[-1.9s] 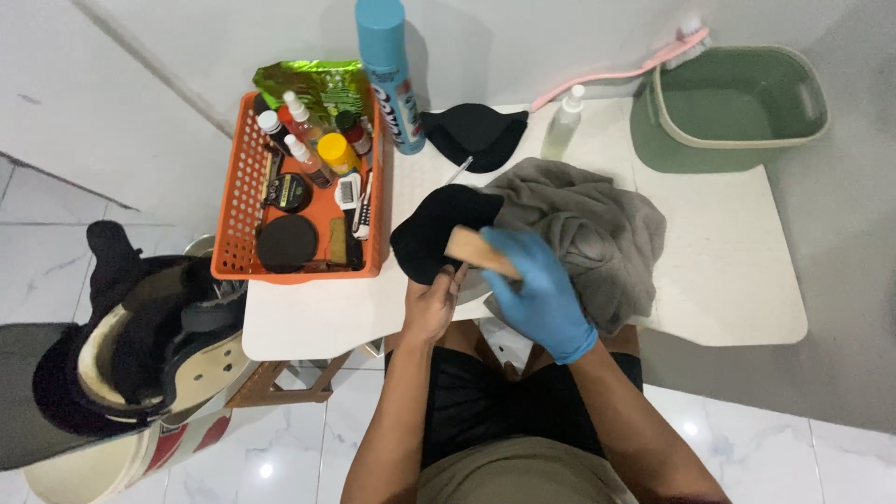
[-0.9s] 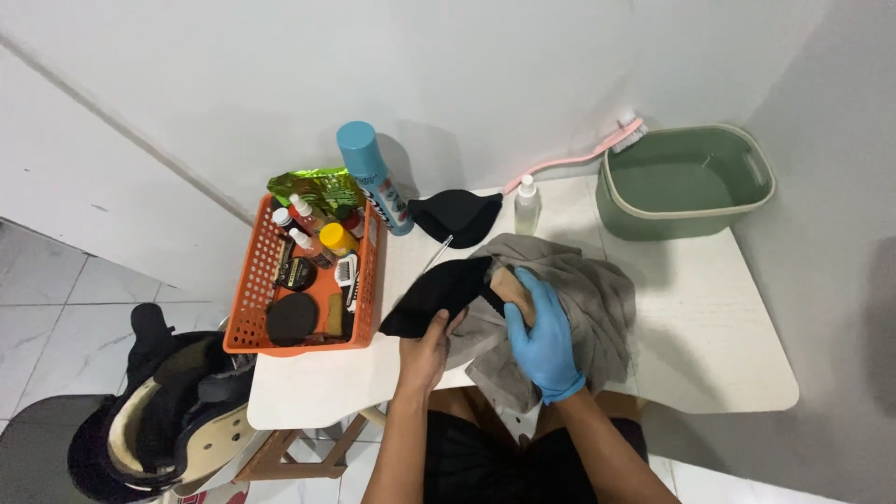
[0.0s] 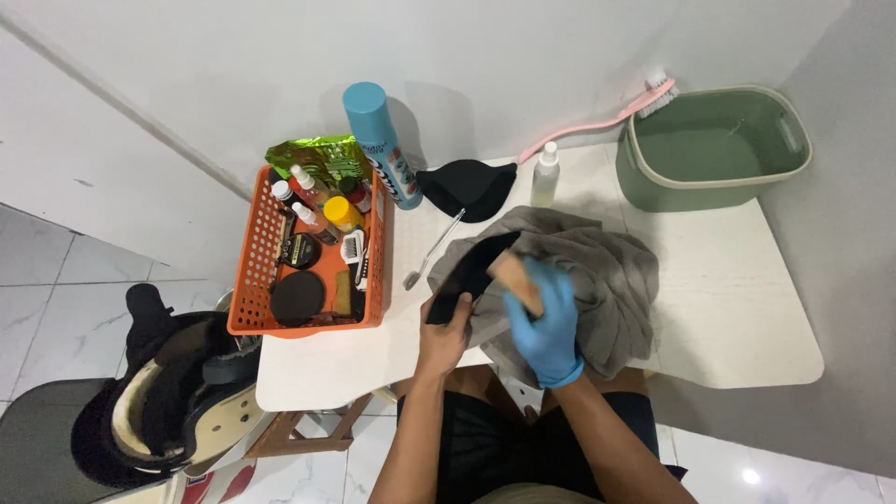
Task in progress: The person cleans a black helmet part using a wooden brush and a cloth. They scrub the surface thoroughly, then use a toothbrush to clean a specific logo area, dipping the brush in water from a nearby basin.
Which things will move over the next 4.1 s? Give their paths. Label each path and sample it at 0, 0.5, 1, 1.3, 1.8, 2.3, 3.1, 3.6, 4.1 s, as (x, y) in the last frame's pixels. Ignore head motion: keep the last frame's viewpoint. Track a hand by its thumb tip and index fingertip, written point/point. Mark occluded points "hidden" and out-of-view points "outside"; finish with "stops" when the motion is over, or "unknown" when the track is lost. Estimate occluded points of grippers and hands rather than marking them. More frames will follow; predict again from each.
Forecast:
black helmet cheek pad: (469, 274) (460, 271) (464, 270) (462, 273) (459, 266) (463, 273) (452, 284) (453, 281) (448, 286)
wooden scrub brush: (517, 283) (508, 281) (507, 295) (515, 287) (486, 301) (501, 300) (487, 293) (482, 300) (494, 296)
left hand: (467, 298)/(476, 302) (464, 292)/(472, 284) (465, 293)/(477, 307) (466, 287)/(480, 287) (453, 306)/(476, 306) (458, 295)/(470, 273) (427, 303)/(451, 253) (438, 313)/(451, 251) (430, 313)/(444, 251)
right hand: (507, 290)/(523, 259) (504, 289)/(506, 285) (503, 310)/(508, 285) (518, 291)/(530, 262) (480, 318)/(481, 278) (498, 316)/(501, 287) (484, 308)/(486, 272) (474, 320)/(478, 280) (481, 312)/(490, 281)

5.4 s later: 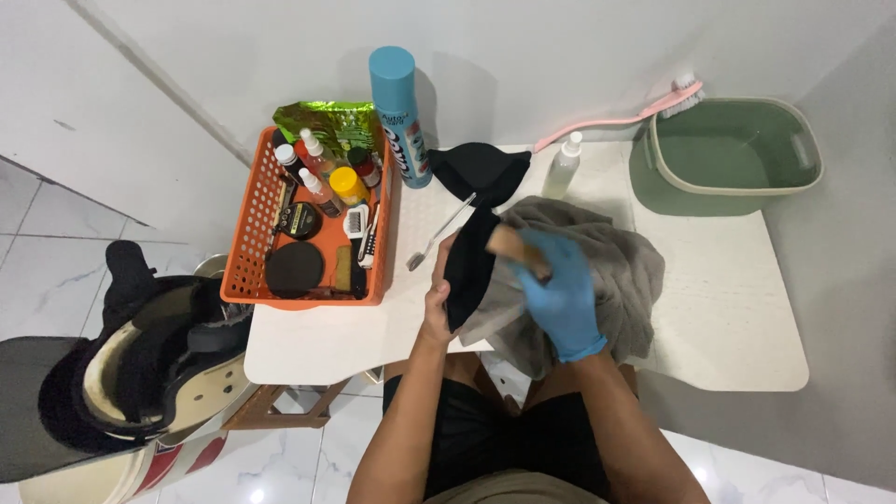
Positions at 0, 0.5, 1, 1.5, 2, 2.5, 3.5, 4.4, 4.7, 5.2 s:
black helmet cheek pad: (469, 266) (468, 264) (462, 261) (489, 263) (479, 261) (468, 267) (488, 259) (476, 291) (479, 304) (469, 311)
wooden scrub brush: (518, 251) (514, 248) (503, 266) (549, 248) (544, 232) (511, 249) (535, 241) (528, 263) (521, 268) (548, 263)
left hand: (441, 285)/(464, 230) (438, 276)/(464, 227) (441, 269)/(458, 224) (448, 258)/(460, 224) (461, 256)/(461, 266) (472, 274)/(482, 257) (474, 270)/(488, 248) (460, 320)/(469, 289) (465, 403)/(464, 290) (460, 351)/(457, 308)
right hand: (511, 268)/(522, 235) (505, 260)/(524, 230) (495, 273)/(509, 252) (553, 257)/(554, 233) (533, 250)/(559, 205) (487, 266)/(513, 222) (520, 258)/(547, 221) (513, 270)/(535, 241) (506, 278)/(532, 247) (540, 283)/(557, 240)

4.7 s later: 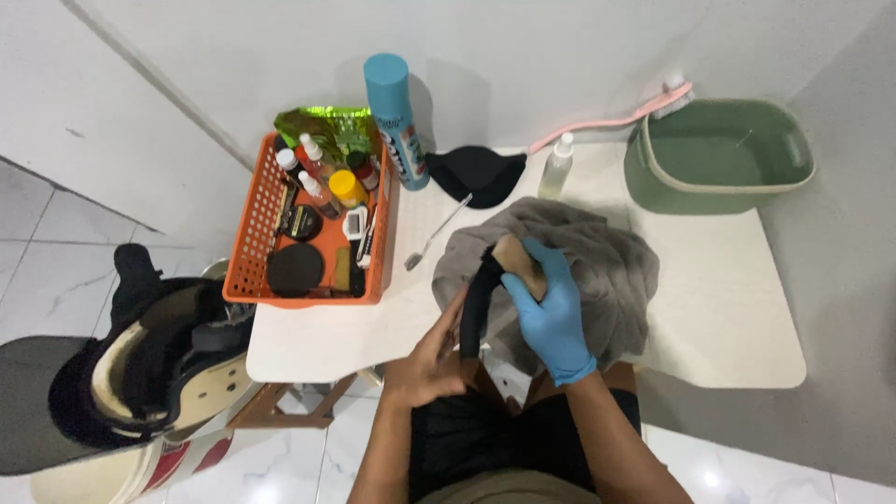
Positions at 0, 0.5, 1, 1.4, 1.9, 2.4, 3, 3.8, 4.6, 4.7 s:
black helmet cheek pad: (477, 300) (467, 305) (446, 325) (455, 350) (483, 324) (455, 294) (465, 289) (459, 271) (452, 287) (451, 289)
wooden scrub brush: (518, 265) (543, 258) (551, 239) (520, 262) (501, 255) (573, 267) (470, 329) (468, 343) (514, 321) (505, 320)
left hand: (463, 394)/(463, 287) (458, 344)/(455, 303) (440, 362)/(441, 321) (425, 401)/(426, 342) (418, 356)/(431, 298) (414, 327)/(419, 291) (435, 341)/(463, 316) (417, 308)/(431, 289) (432, 337)/(436, 278) (443, 313)/(433, 279)
right hand: (504, 274)/(528, 244) (535, 277)/(551, 236) (545, 254)/(566, 218) (511, 275)/(524, 239) (511, 284)/(515, 248) (564, 285)/(588, 249) (463, 352)/(470, 300) (464, 363)/(454, 323) (510, 347)/(519, 298) (494, 343)/(501, 294)

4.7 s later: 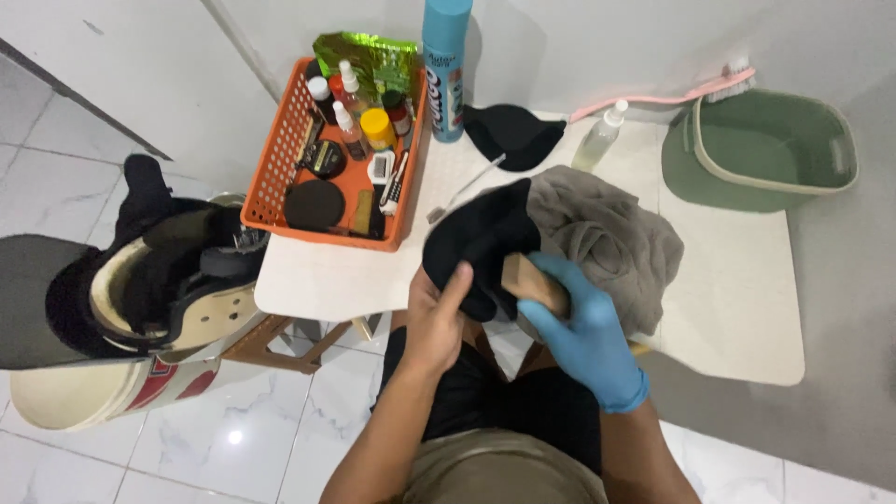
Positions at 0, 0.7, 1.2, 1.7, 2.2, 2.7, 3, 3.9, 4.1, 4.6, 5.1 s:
black helmet cheek pad: (479, 248) (500, 226) (464, 207) (483, 213) (495, 237) (486, 211) (479, 219) (476, 248) (484, 252) (489, 243) (471, 257)
wooden scrub brush: (533, 284) (542, 229) (536, 245) (539, 233) (531, 223) (536, 236) (561, 214) (574, 212) (575, 215) (607, 250) (545, 196)
left hand: (469, 270)/(460, 237) (448, 227)/(478, 209) (409, 226)/(447, 193) (445, 230)/(450, 189) (490, 249)/(492, 216) (463, 252)/(486, 247) (453, 254)/(484, 248) (440, 281)/(423, 223) (443, 285)/(426, 227) (450, 290)/(475, 276) (437, 302)/(457, 282)
right hand: (520, 306)/(533, 257) (528, 250)/(544, 213) (515, 269)/(537, 220) (527, 257)/(545, 216) (519, 247)/(536, 203) (516, 251)/(547, 210) (536, 231)/(565, 198) (562, 227)/(586, 199) (560, 227)/(585, 198) (592, 258)/(623, 224) (538, 215)/(555, 194)

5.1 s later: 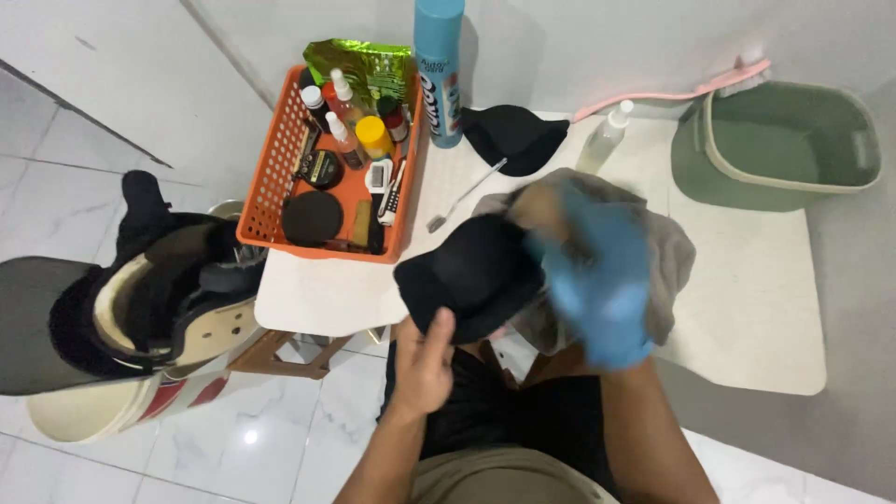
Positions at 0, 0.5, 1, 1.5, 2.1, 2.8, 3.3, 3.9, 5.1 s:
black helmet cheek pad: (472, 276) (449, 245) (456, 230) (466, 228) (469, 230) (458, 211) (473, 205) (472, 209) (441, 213)
wooden scrub brush: (547, 217) (450, 299) (619, 127) (530, 223) (506, 72) (442, 80) outside (615, 20) (556, 126)
left hand: (437, 324)/(458, 302) (428, 300)/(456, 293) (421, 269)/(452, 240) (446, 271)/(485, 234) (441, 277)/(461, 242) (446, 248)/(464, 230) (435, 241)/(457, 227) (438, 244)/(457, 221) (436, 242)/(434, 199)
right hand: (540, 237)/(558, 216) (467, 304)/(474, 270) (596, 180)/(630, 133) (565, 230)/(517, 198) (577, 180)/(527, 133) (510, 214)/(518, 138) (594, 128)/(624, 54) (605, 117)/(638, 56) (570, 192)/(580, 162)

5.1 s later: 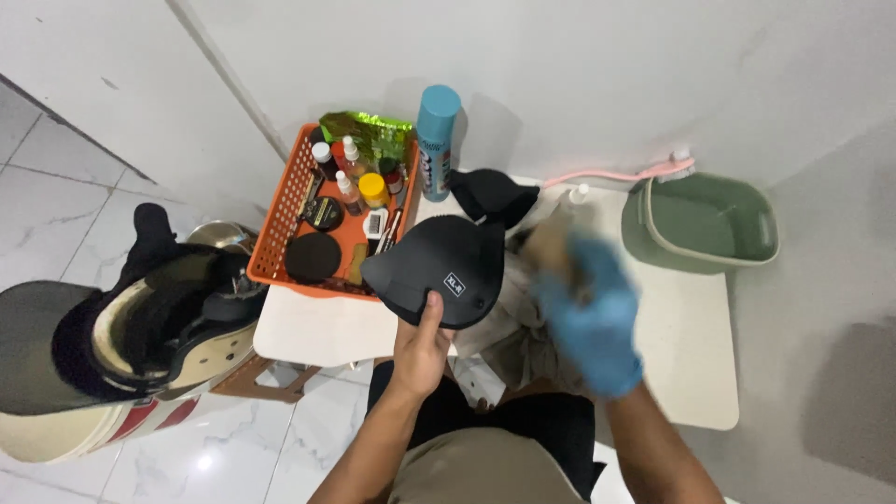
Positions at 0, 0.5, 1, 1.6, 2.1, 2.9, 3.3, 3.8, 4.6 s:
black helmet cheek pad: (440, 272) (434, 272) (437, 279) (426, 294) (405, 305) (403, 328) (395, 286) (408, 277) (373, 293)
wooden scrub brush: (554, 252) (558, 256) (498, 313) (548, 261) (545, 266) (550, 263) (527, 262) stops
small clear spray bottle: (571, 204) (571, 204) (571, 204) (571, 204) (571, 204) (571, 204) (571, 200) (461, 311) (586, 189)
left hand: (435, 297)/(433, 258) (427, 298)/(428, 259) (434, 308)/(443, 272) (401, 327)/(400, 275) (441, 368)/(420, 321) (435, 371)/(414, 333) (433, 316)/(410, 284) (417, 298)/(410, 275) (370, 317)/(371, 291)
right hand: (549, 270)/(559, 248) (535, 271)/(559, 242) (499, 331)/(493, 292) (545, 271)/(559, 246) (553, 284)/(561, 255) (553, 268)/(584, 237) (556, 201)/(576, 168) (459, 323)/(446, 283) (572, 187)/(579, 170)

